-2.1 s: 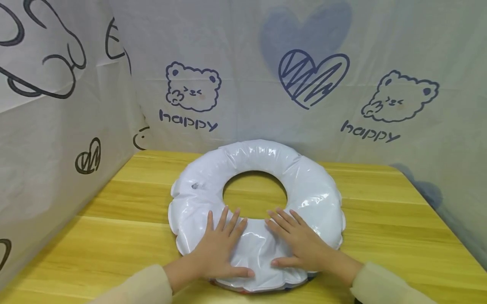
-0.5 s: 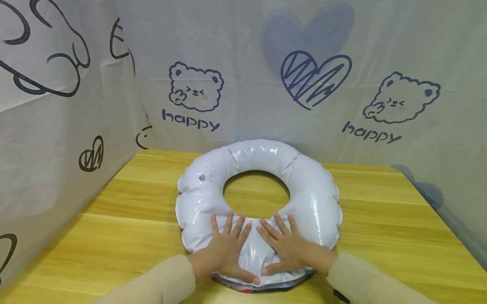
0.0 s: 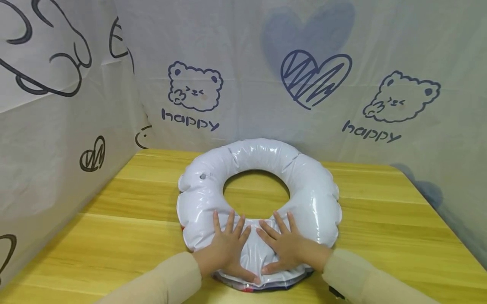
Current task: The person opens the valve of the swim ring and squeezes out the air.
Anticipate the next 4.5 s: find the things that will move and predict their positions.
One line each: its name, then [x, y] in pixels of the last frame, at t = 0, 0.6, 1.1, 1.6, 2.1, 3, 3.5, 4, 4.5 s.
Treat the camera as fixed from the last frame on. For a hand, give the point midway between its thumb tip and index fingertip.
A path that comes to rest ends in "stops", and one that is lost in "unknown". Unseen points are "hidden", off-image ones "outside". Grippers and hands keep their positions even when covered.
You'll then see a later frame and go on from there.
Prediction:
right hand: [257, 244] [257, 246] [270, 231] [289, 214] [284, 217] [283, 217] [281, 218] [279, 218] unknown

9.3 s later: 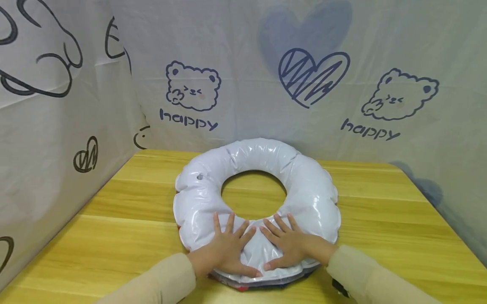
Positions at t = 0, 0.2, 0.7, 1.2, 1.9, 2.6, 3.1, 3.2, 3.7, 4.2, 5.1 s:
white inflatable swim ring: [256, 214] [257, 213] [256, 214] [256, 215] [254, 214] [254, 211] [254, 208] [254, 208] [255, 207] [254, 205] [253, 203]
left hand: [256, 243] [256, 242] [255, 239] [229, 221] [229, 223] unknown

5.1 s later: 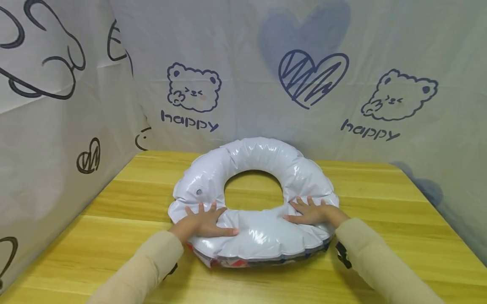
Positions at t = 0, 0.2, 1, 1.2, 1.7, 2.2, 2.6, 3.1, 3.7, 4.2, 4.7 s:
white inflatable swim ring: [253, 203] [255, 206] [255, 211] stops
right hand: [283, 206] [285, 206] [274, 221] [270, 228] [264, 234] [263, 236] [262, 236] [263, 234] [257, 240] [253, 251] unknown

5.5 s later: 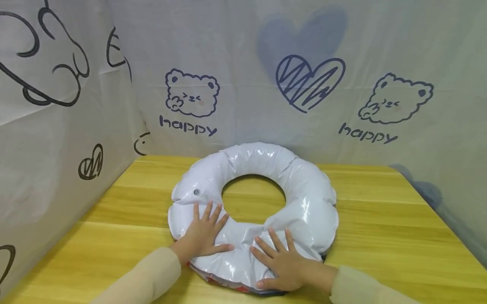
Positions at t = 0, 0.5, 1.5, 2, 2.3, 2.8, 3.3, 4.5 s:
white inflatable swim ring: [253, 218] [252, 220] [239, 221] [239, 222] [242, 222] [241, 221] [241, 223] [267, 221]
left hand: [229, 226] [234, 222] [244, 232] [253, 230] [242, 221] [212, 222] [208, 226] [251, 241]
right hand: [251, 259] [255, 263] [297, 228] [311, 208] [315, 204] [280, 218] [266, 242] [311, 235]

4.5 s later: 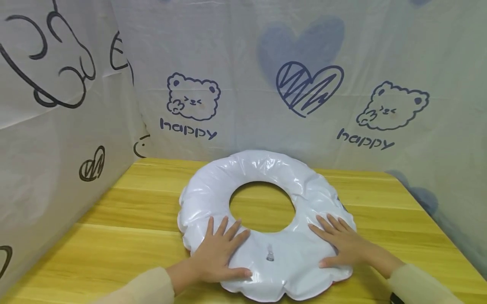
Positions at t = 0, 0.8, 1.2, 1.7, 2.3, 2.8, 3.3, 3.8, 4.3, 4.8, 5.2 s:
white inflatable swim ring: [266, 225] [277, 227] [280, 227] [278, 224] [278, 224] [277, 224] [277, 224] [278, 225] [279, 227] [277, 230] [261, 228]
left hand: [250, 244] [252, 245] [260, 247] [263, 248] unknown
right hand: [309, 239] [319, 234] [299, 242] [294, 243] [290, 243] [288, 245] unknown

